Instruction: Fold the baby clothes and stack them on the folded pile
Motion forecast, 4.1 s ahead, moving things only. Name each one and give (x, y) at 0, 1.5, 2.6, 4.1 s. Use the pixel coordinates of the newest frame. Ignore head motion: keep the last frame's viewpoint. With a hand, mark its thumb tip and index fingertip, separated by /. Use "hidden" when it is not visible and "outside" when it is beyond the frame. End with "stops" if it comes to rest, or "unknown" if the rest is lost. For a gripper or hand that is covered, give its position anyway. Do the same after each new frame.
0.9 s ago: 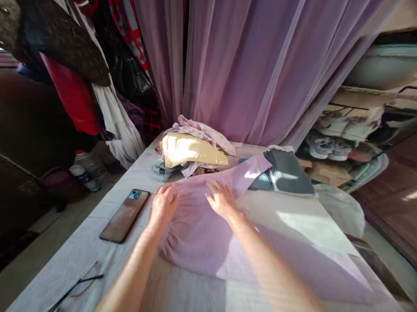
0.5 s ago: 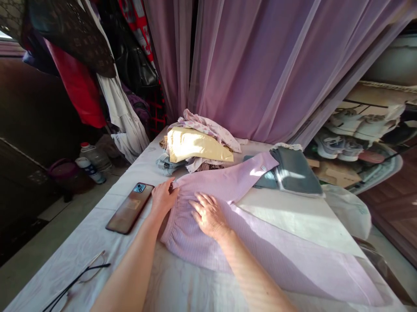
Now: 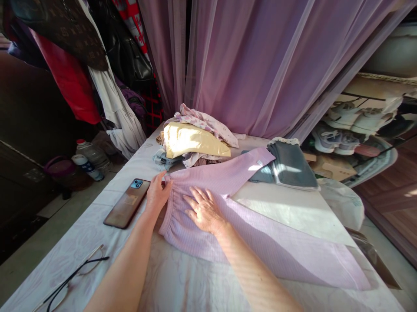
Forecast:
lilac ribbed baby pants: (225, 212) (233, 218) (223, 211) (253, 236)
left hand: (170, 182)/(166, 172) (167, 214)/(159, 200) (176, 175)/(175, 166) (163, 230)/(167, 228)
right hand: (186, 212)/(184, 197) (347, 255)/(348, 256) (277, 171)/(270, 167) (355, 254)/(348, 250)

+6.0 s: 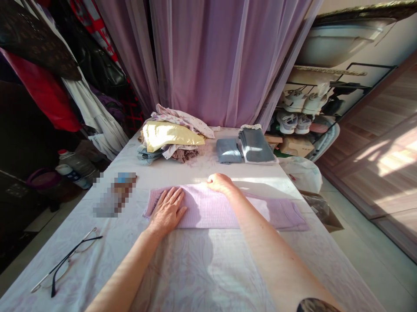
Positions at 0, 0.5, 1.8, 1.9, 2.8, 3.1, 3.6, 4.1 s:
lilac ribbed baby pants: (216, 208) (214, 206) (220, 205) (223, 206) (219, 203) (219, 204) (223, 204) (226, 206)
left hand: (185, 206)/(185, 192) (185, 206)/(186, 192) (191, 225)/(193, 207) (190, 222)/(194, 209) (191, 223)/(194, 208) (180, 212)/(181, 200) (154, 201)/(148, 203) (158, 200)/(154, 202)
right hand: (203, 182)/(210, 190) (207, 178)/(203, 175) (286, 206)/(290, 208) (291, 205)/(294, 207) (297, 207)/(298, 210) (293, 208)/(294, 210) stops

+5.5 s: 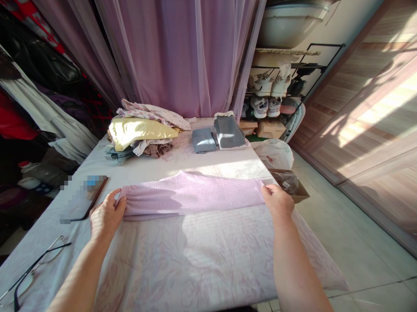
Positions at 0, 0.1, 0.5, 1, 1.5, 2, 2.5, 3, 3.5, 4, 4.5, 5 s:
left hand: (124, 197)/(120, 191) (125, 196)/(120, 190) (129, 197)/(122, 191) (142, 183)/(143, 177) (183, 172)/(183, 174) (182, 173)/(180, 174) (198, 191)/(198, 180) (199, 197)/(195, 180) (166, 197)/(159, 183) (164, 197)/(157, 184) (180, 210)/(178, 193) (217, 226)/(217, 204)
right hand: (263, 187)/(264, 188) (265, 187)/(265, 187) (269, 188)/(268, 188) (262, 180)/(259, 177) (263, 180)/(261, 180) (262, 181)/(262, 181) (261, 188)/(265, 192) (262, 188)/(265, 191) (262, 189)/(265, 193) (261, 188)/(265, 191) (262, 191)/(267, 191) (262, 173)/(265, 173)

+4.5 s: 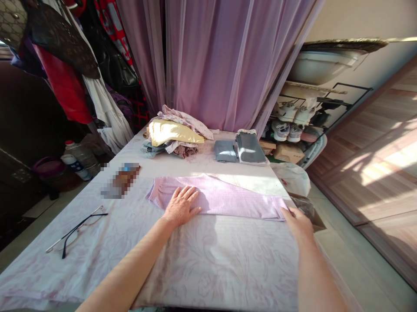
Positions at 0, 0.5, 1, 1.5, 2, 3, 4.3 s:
lilac ribbed baby pants: (215, 198) (214, 192) (197, 193) (197, 192) (198, 191) (196, 192) (176, 191)
left hand: (199, 208)/(199, 193) (234, 230)/(234, 211) (236, 232)/(238, 216) (197, 207)/(200, 193) (209, 201)/(207, 196) (218, 201)/(213, 187) (155, 187)/(158, 175)
right hand: (279, 208)/(283, 209) (285, 189)/(286, 189) (229, 180)/(230, 181) (208, 197)/(209, 197) (234, 197)/(232, 195) (236, 197)/(237, 200) (189, 197)/(198, 181)

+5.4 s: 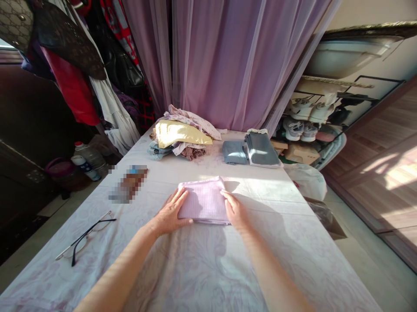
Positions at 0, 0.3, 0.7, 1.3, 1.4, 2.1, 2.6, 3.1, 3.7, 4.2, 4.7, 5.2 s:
lilac ribbed baby pants: (203, 201) (202, 200) (210, 197) (221, 225) (221, 226) (222, 223) (223, 223) (222, 224) (223, 224) (223, 225) (217, 191) (213, 189)
left hand: (189, 221)/(188, 193) (177, 218)/(191, 205) (186, 198)/(191, 191) (222, 217)/(224, 203) (219, 217)/(221, 204) (201, 209)/(196, 195) (200, 210)/(197, 199) (201, 213)/(198, 199) (201, 212)/(199, 199) (202, 212)/(198, 206) (208, 193)/(207, 182) (234, 203)/(233, 203)
right hand: (227, 201)/(218, 193) (235, 217)/(218, 207) (239, 198)/(231, 192) (226, 214)/(220, 202) (224, 216)/(221, 202) (251, 222)/(248, 217) (247, 205)/(236, 196) (239, 205)/(238, 204) (236, 205)/(249, 208) (241, 210)/(249, 217) (247, 200)/(244, 200) (238, 212)/(241, 216)

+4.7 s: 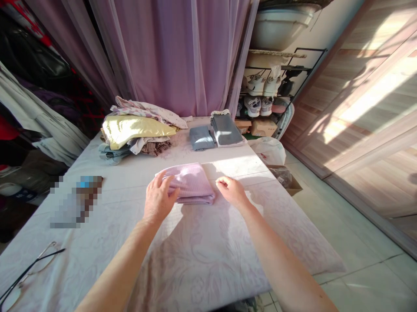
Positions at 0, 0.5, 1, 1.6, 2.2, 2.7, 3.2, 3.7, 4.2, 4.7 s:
lilac ribbed baby pants: (186, 183) (183, 181) (183, 183) (185, 183) (185, 186) (186, 185) (194, 170) (206, 113) (203, 134) (201, 137)
left hand: (177, 187)/(175, 176) (204, 190)/(205, 190) (200, 198)/(206, 193) (186, 191)/(187, 180) (160, 183)/(156, 175) (161, 185)/(158, 177) (159, 183)/(158, 177) (161, 184)/(160, 179) stops
right hand: (218, 184)/(216, 184) (211, 197)/(215, 200) (218, 199)/(210, 195) (210, 195)/(205, 185) (201, 176)/(202, 175) (197, 177)/(197, 176) (202, 163)/(202, 159) (206, 114)/(207, 113) (201, 137)/(202, 139) (201, 144)/(201, 145)

